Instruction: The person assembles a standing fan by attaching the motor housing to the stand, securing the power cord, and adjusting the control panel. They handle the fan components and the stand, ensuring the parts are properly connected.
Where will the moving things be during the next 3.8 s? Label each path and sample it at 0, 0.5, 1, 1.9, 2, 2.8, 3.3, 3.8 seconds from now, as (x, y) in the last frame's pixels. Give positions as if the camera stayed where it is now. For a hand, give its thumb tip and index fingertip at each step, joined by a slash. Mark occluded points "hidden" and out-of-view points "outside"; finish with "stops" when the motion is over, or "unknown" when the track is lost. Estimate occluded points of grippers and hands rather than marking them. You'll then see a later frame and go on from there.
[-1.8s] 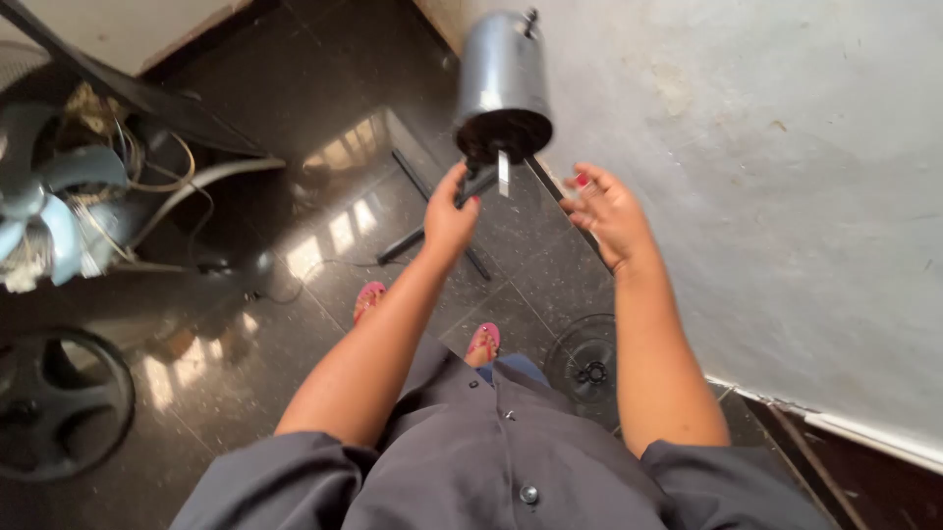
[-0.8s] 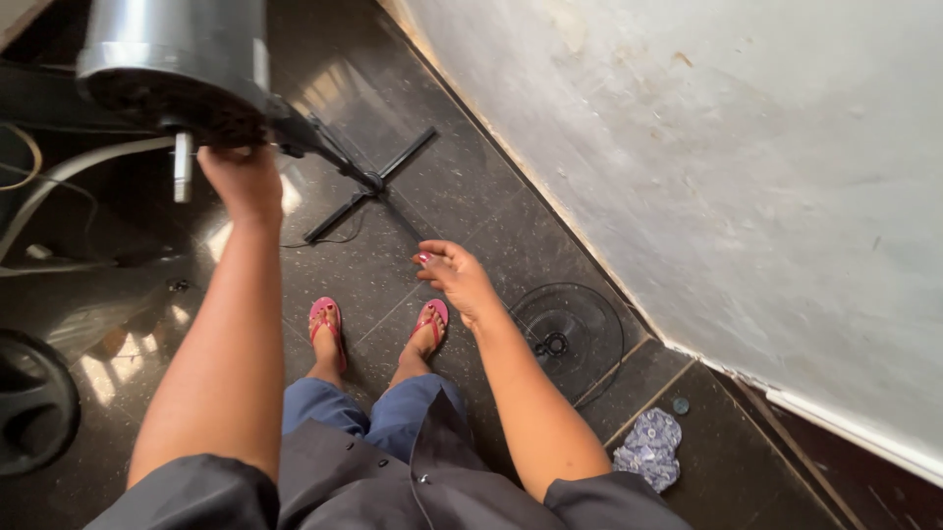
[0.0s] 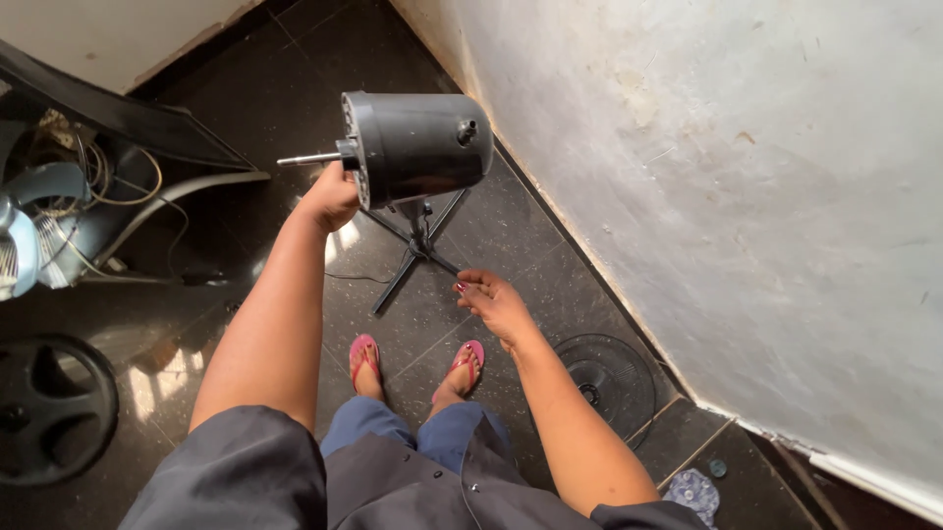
black pedestal fan with motor and cross-base stand: (408, 203) (428, 216) (436, 197) (441, 184) (447, 181) (419, 196) (401, 201) (396, 203)
left hand: (382, 179)/(381, 161) (423, 198)/(430, 173) (435, 207)/(428, 169) (432, 204)/(429, 181) (432, 210)/(433, 191) (431, 222)/(424, 194) (399, 229)/(410, 207) (392, 232)/(406, 207)
right hand: (466, 287)/(460, 276) (454, 237)/(462, 219) (431, 214)/(443, 190) (431, 221)/(452, 200) (433, 219)/(460, 193) (464, 215)/(463, 212) (422, 223)/(420, 212) (415, 230)/(422, 214)

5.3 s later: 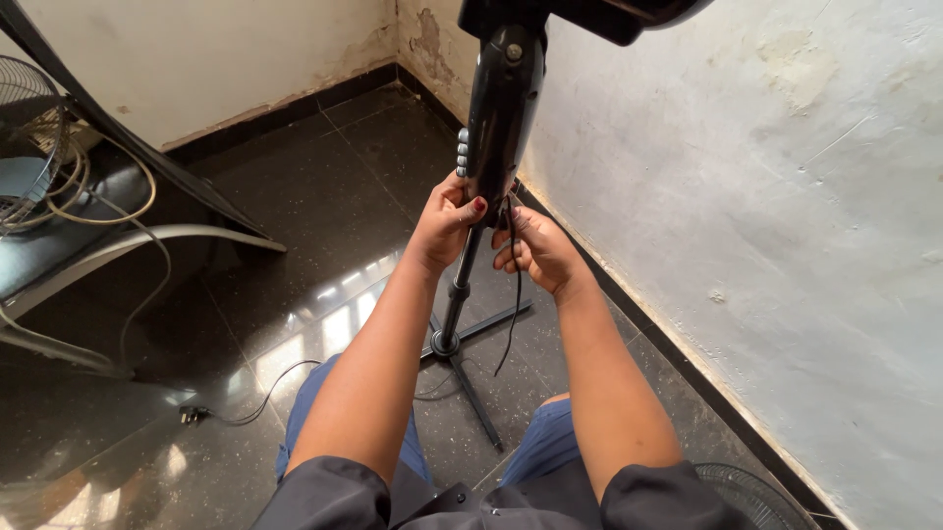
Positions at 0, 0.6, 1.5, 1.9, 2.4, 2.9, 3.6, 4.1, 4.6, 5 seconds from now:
black pedestal fan with motor and cross-base stand: (489, 162) (504, 162) (502, 195) (510, 184) stops
small black knob screw: (505, 216) (511, 219) (513, 244) (520, 232) stops
left hand: (482, 204)/(492, 173) (498, 197)/(503, 163) (493, 225)/(505, 196) (500, 217)/(509, 190) stops
right hand: (517, 206)/(497, 225) (526, 193)/(503, 226) (505, 252)/(507, 232) (528, 215)/(521, 239) (525, 239)/(529, 224) (520, 240)/(522, 224) (537, 219)/(531, 215) (527, 227)/(521, 218) (516, 231)/(518, 220) (521, 213)/(512, 233)

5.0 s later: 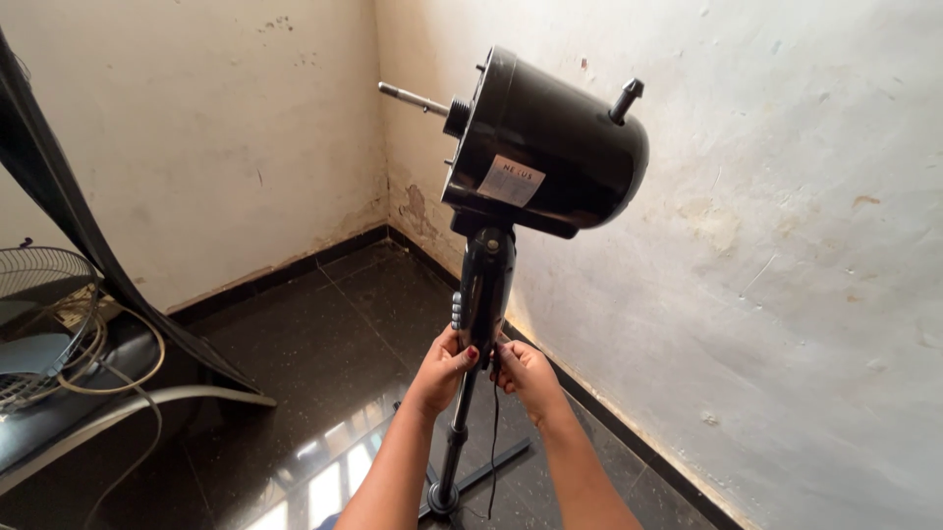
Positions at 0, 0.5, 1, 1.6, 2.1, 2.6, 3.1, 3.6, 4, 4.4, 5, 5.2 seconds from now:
right hand: (500, 342)/(494, 360) (505, 341)/(496, 347) (509, 351)/(506, 341) (501, 365)/(501, 346) (503, 355)/(497, 343) (502, 364)/(505, 346) (508, 342)/(499, 358) (501, 369)/(502, 351) (520, 343)/(512, 344) (501, 366)/(502, 345) (508, 338)/(498, 351) (498, 356)/(497, 343)

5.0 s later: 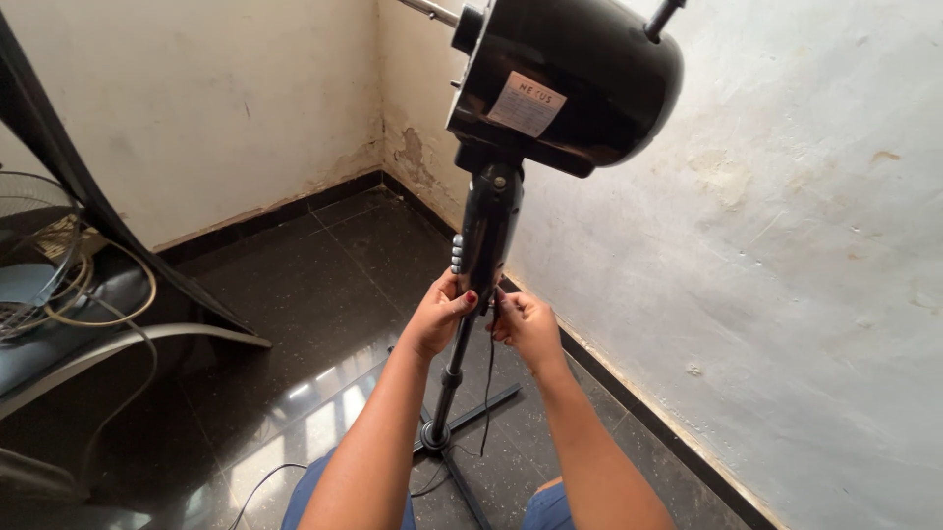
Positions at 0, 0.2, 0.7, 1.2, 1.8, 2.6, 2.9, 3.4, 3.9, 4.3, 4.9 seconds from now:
small black knob screw: (497, 306) (499, 303) (500, 303) (501, 306) (495, 308) (494, 308) (498, 309) (499, 307) (500, 307) (499, 310) (552, 312)
right hand: (507, 292)/(496, 305) (496, 309)/(495, 296) (508, 307)/(506, 288) (499, 318)/(500, 300) (500, 297)/(491, 305) (500, 311)/(493, 304) (496, 322)/(496, 305) (499, 315)/(499, 305) (507, 300)/(494, 297) (495, 322)/(498, 310) (558, 293)/(556, 294)

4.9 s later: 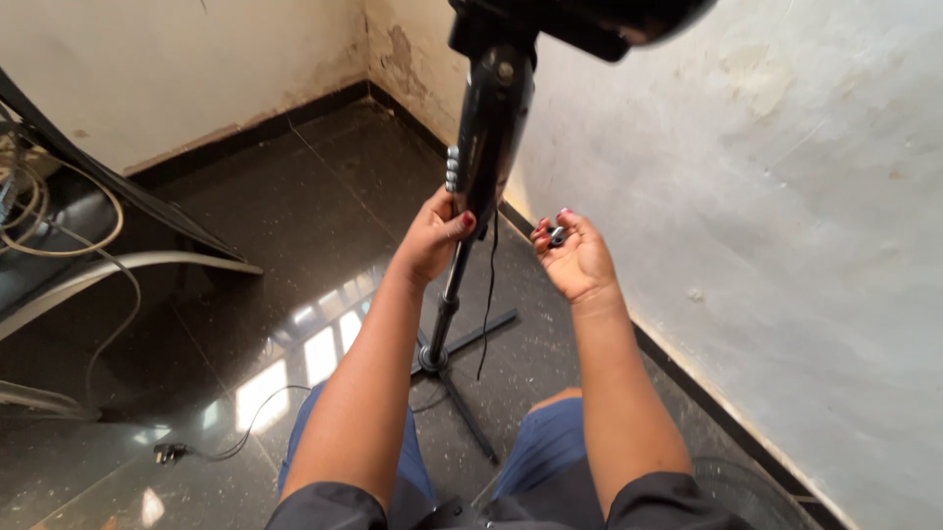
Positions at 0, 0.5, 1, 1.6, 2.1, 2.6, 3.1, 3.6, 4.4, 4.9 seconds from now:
black pedestal fan with motor and cross-base stand: (479, 180) (423, 170) (381, 265) (374, 319) stops
small black knob screw: (557, 236) (700, 363) (677, 504) (663, 479) hidden hidden hidden (599, 373) (566, 307) (543, 299)
small silver metal nut: hidden hidden hidden hidden hidden hidden (646, 392) (598, 348) (540, 310) hidden
left hand: (474, 216)/(481, 182) (448, 204)/(446, 200) (432, 258)/(432, 253) (466, 355)/(459, 357) (404, 352)/(397, 364) (410, 374)/(403, 388) (455, 370)/(456, 373) (600, 349)/(609, 333) (541, 313)/(551, 298) (516, 310)/(524, 303)
right hand: (564, 215)/(562, 217) (716, 348)/(711, 351) (687, 488)/(684, 490) (674, 461)/(675, 459) (696, 441)/(703, 444) (691, 442)/(690, 446) (646, 391)/(646, 393) (599, 353)/(591, 347) (578, 315)/(570, 287) (553, 293)/(547, 276)

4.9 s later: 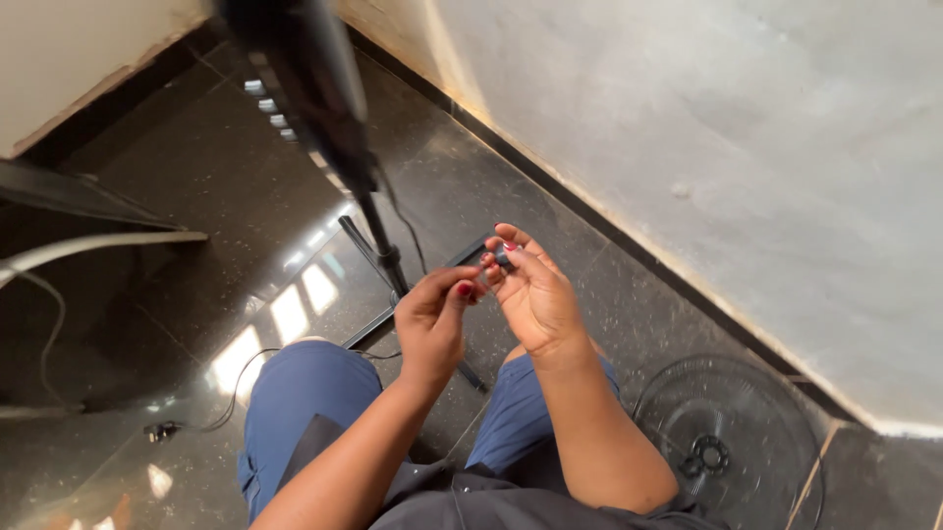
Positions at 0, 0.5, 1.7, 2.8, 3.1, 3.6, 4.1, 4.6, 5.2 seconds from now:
black pedestal fan with motor and cross-base stand: (332, 125) (344, 124) (371, 101) (351, 146) (364, 164) (338, 169) (318, 166) (328, 161) (326, 138)
small black knob screw: (502, 256) (430, 200) hidden (419, 189) (411, 203) (417, 210) (368, 260) (375, 201) (388, 102)
small silver metal nut: hidden hidden hidden (366, 213) (356, 225) (334, 228) (309, 240) hidden hidden
left hand: (466, 282)/(475, 271) (335, 202)/(356, 206) (395, 189)/(405, 182) (375, 226)/(371, 209) (362, 239)/(361, 223) (336, 240)/(339, 225) (307, 235)/(320, 228) (315, 230)/(325, 221) (376, 222)/(390, 215)
right hand: (513, 248)/(505, 227) (390, 191)/(397, 161) (435, 126)/(451, 65) (419, 194)/(407, 172) (411, 206)/(399, 186) (421, 214)/(406, 194) (358, 265)/(346, 229) (381, 242)/(365, 213) (364, 143)/(361, 66)

